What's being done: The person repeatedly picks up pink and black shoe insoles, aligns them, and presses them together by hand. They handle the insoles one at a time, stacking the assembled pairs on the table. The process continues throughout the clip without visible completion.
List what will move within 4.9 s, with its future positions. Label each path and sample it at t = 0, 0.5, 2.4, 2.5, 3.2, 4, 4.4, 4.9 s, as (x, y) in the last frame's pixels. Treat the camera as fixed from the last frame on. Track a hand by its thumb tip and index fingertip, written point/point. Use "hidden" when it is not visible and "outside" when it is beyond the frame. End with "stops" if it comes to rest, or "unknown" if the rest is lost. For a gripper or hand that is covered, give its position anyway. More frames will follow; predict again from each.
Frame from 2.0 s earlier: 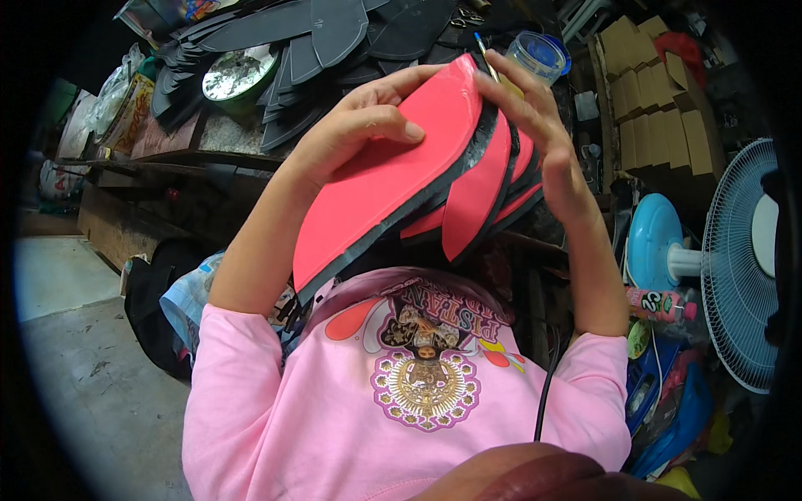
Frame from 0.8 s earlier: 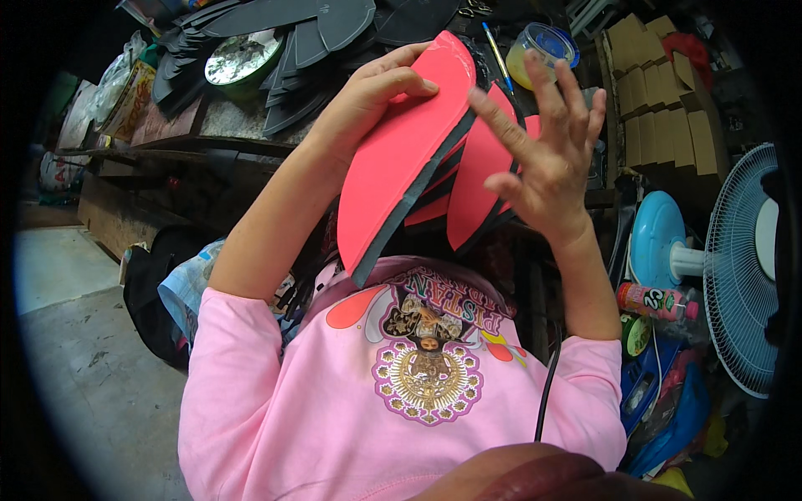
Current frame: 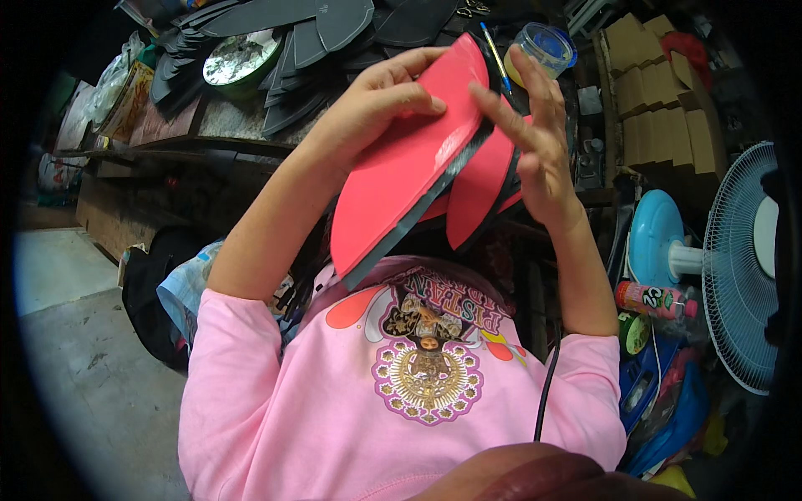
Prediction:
pink and black insole: (407, 163) (408, 186) (454, 159) stops
left hand: (437, 103)/(460, 63) (448, 140)/(484, 95) (389, 73)/(390, 56) (388, 72)/(390, 55) (394, 70)/(393, 53) (400, 96)/(402, 79) stops
right hand: (526, 167)/(469, 93) (556, 168)/(476, 92) (558, 107)/(549, 83) (558, 106)/(549, 82) (556, 98)/(549, 77) (553, 101)/(557, 80) (546, 101)/(549, 77) (543, 43)/(551, 22)

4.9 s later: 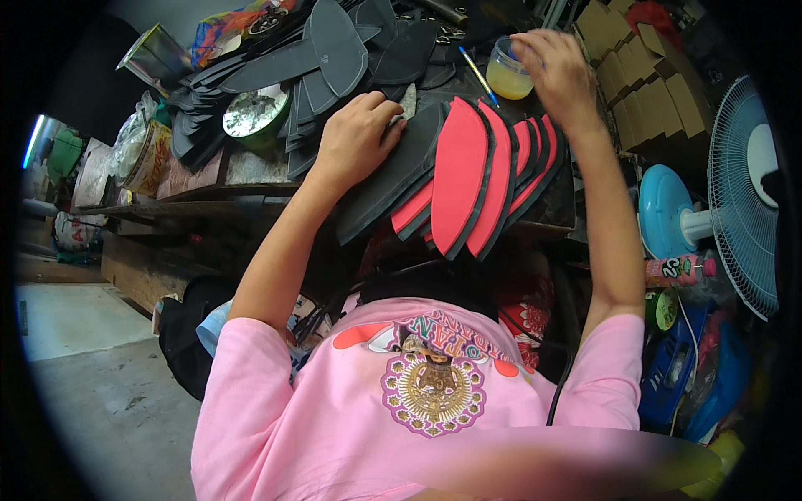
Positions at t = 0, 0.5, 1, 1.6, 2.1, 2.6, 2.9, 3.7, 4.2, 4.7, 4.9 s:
pink and black insole: (407, 53) (407, 53) (411, 49) (440, 84) (472, 128) (447, 187) (434, 186) (425, 199) (429, 206) (426, 199) (417, 186)
left hand: (401, 124)/(397, 113) (401, 124)/(400, 115) (397, 84)/(413, 53) outside (479, 70)/(478, 61) (491, 135)/(500, 90) (478, 129)/(491, 92) (464, 151)/(489, 106) (467, 174)/(493, 115) (460, 156)/(484, 99) (444, 137)/(464, 84)
right hand: (514, 54)/(517, 33) (506, 32)/(522, 53) (563, 69)/(562, 58) (581, 97)/(625, 21) (496, 125)/(519, 49) (528, 115)/(500, 66) (546, 142)/(492, 100) (520, 156)/(502, 97) (563, 144)/(517, 99) (537, 187)/(502, 111) (523, 244)/(481, 150)

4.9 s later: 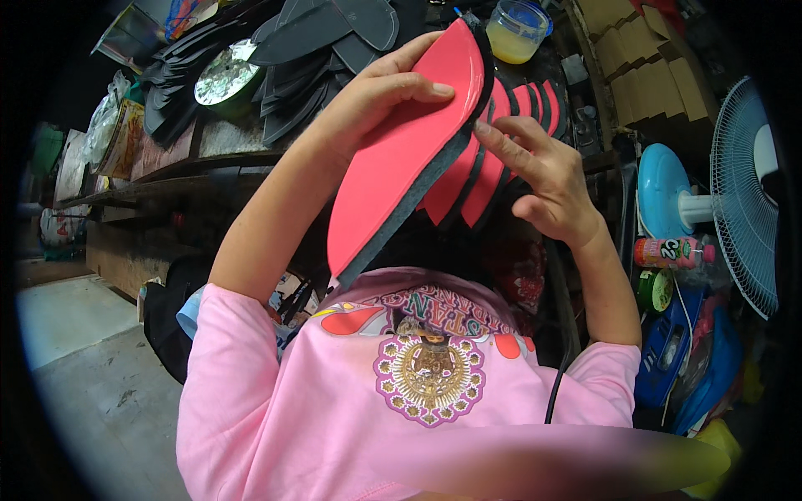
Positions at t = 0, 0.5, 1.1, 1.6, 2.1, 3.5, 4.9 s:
pink and black insole: (407, 150) (420, 137) (424, 148) (453, 112) stops
pink and black insole: (367, 16) (367, 16) (367, 16) (364, 6) (382, 24) (450, 148) (447, 146)
left hand: (440, 95)/(462, 40) (449, 84)/(449, 43) (443, 99)/(444, 70) (364, 41)/(394, 12) (369, 41)/(382, 19) (457, 83)/(484, 80) (459, 88)/(480, 89)
right hand: (530, 217)/(482, 110) (529, 190)/(491, 124) (514, 16)/(510, 4) outside (626, 93)/(594, 61) (558, 146)/(508, 59) (544, 152)/(529, 70)

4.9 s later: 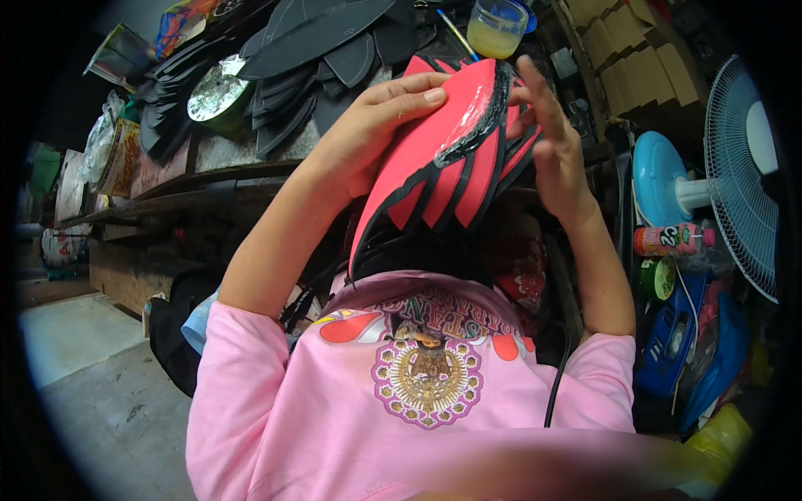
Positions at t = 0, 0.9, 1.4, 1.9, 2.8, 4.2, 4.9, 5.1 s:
pink and black insole: (432, 148) (408, 126) (407, 144) (407, 142) (414, 145) stops
pink and black insole: (316, 36) (316, 36) (316, 36) (316, 36) outside (378, 163) (392, 171) (387, 186)
left hand: (442, 90)/(465, 89) (410, 84)/(393, 37) (406, 98)/(399, 61) (406, 94)/(402, 66) (352, 19)/(358, 0) (407, 72)/(431, 57) (423, 90)/(442, 74) (415, 116)/(440, 91)
right hand: (531, 147)/(512, 66) (531, 136)/(498, 111) outside outside (604, 85)/(569, 37) (491, 213)/(431, 119) (468, 223)/(434, 131) (488, 135)/(466, 89)

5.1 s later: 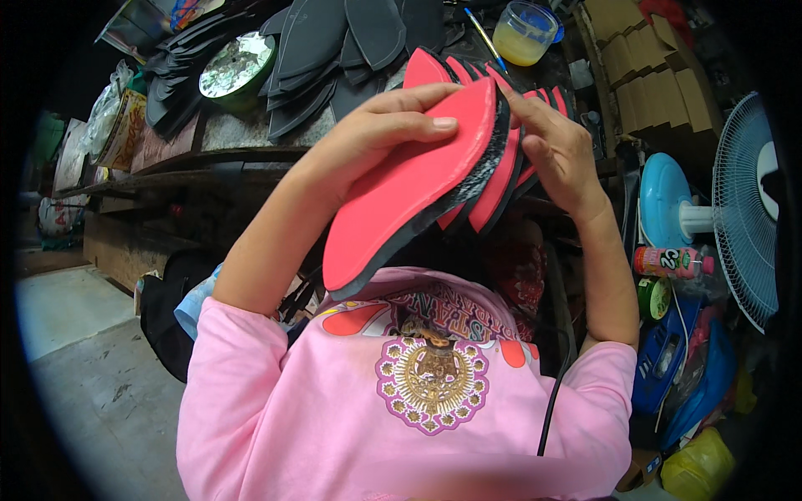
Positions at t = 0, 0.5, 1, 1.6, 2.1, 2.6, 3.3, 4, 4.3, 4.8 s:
pink and black insole: (416, 188) (388, 142) stops
pink and black insole: (375, 25) (375, 25) (370, 1) outside (483, 102) (474, 184) (403, 171) (359, 153) (413, 159) (534, 172)
left hand: (443, 116)/(467, 93) (409, 75)/(394, 23) (360, 50)/(392, 11) outside (411, 38)/(424, 24) (483, 108)/(486, 75) (427, 83)/(453, 58) (367, 66)/(380, 32) (437, 94)/(446, 58) (530, 116)/(545, 68)
right hand: (512, 144)/(493, 93) (534, 131)/(536, 93) (553, 73)/(554, 47) (517, 7)/(525, 18) (604, 63)/(578, 6) (520, 120)/(506, 59) (542, 227)/(458, 139) (549, 145)/(535, 96) (587, 126)/(601, 91) (575, 118)/(604, 93)

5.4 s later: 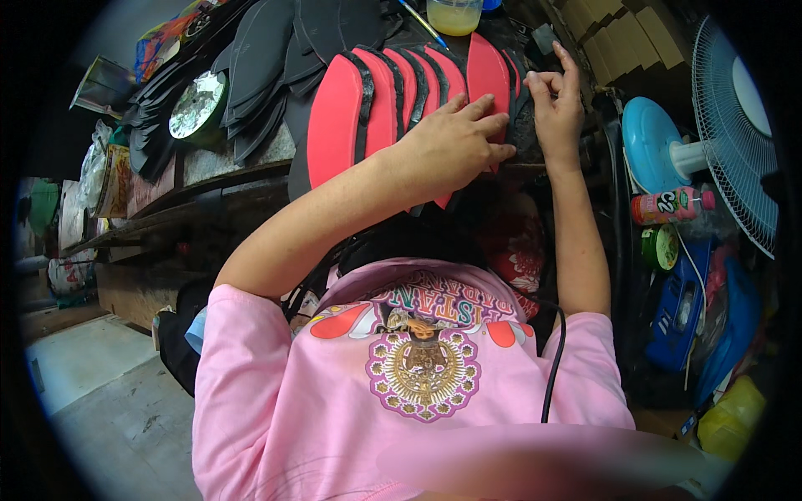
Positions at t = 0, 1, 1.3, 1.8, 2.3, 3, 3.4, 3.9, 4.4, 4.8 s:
left hand: (482, 166)/(513, 148) (307, 424)/(318, 431) (336, 401)/(354, 402) (342, 426)/(364, 424) (338, 439)/(363, 438) outside outside (272, 437)/(200, 436) (393, 193)/(372, 129) (361, 84)/(361, 48)
right hand: (529, 74)/(553, 45) (512, 76)/(542, 43) (515, 80)/(542, 48) (512, 80)/(539, 47) (511, 81)/(537, 48) (409, 7)/(456, 2) outside (519, 76)/(512, 32) (509, 68)/(521, 34) (502, 67)/(516, 33)

